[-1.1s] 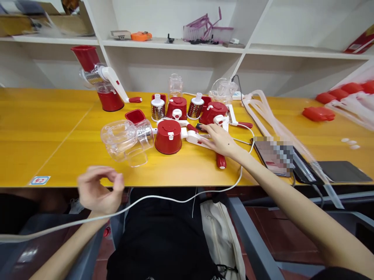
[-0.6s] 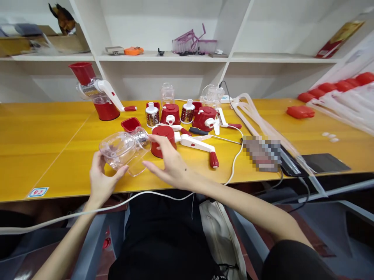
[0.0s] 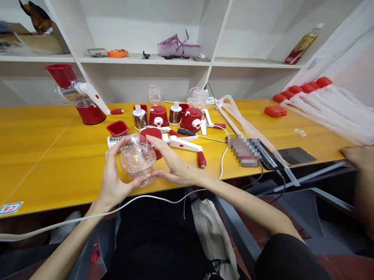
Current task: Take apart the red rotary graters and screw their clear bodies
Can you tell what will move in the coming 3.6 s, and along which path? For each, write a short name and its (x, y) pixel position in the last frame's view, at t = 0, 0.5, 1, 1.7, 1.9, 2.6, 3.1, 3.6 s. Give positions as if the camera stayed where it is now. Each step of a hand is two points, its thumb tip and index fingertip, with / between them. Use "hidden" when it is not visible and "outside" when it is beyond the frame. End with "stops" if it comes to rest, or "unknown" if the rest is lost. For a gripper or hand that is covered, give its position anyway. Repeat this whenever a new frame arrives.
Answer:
black and yellow screwdriver: (193, 135) (192, 134) (194, 132) (196, 117) (199, 108) (205, 101) (202, 105) (195, 104)
red plastic food pusher: (117, 129) (117, 129) (117, 129) (117, 129) (114, 131) (96, 142) (123, 163) (124, 156)
left hand: (148, 176)/(125, 140) (149, 171)/(137, 135) (152, 170)/(141, 136) (117, 126)/(108, 118) unknown
right hand: (151, 174)/(146, 138) (198, 137)/(199, 134) (198, 135)/(201, 134) (199, 122)/(198, 123) (204, 116)/(202, 117) (204, 112)/(203, 111) (199, 123)/(200, 121) (194, 125)/(194, 122)

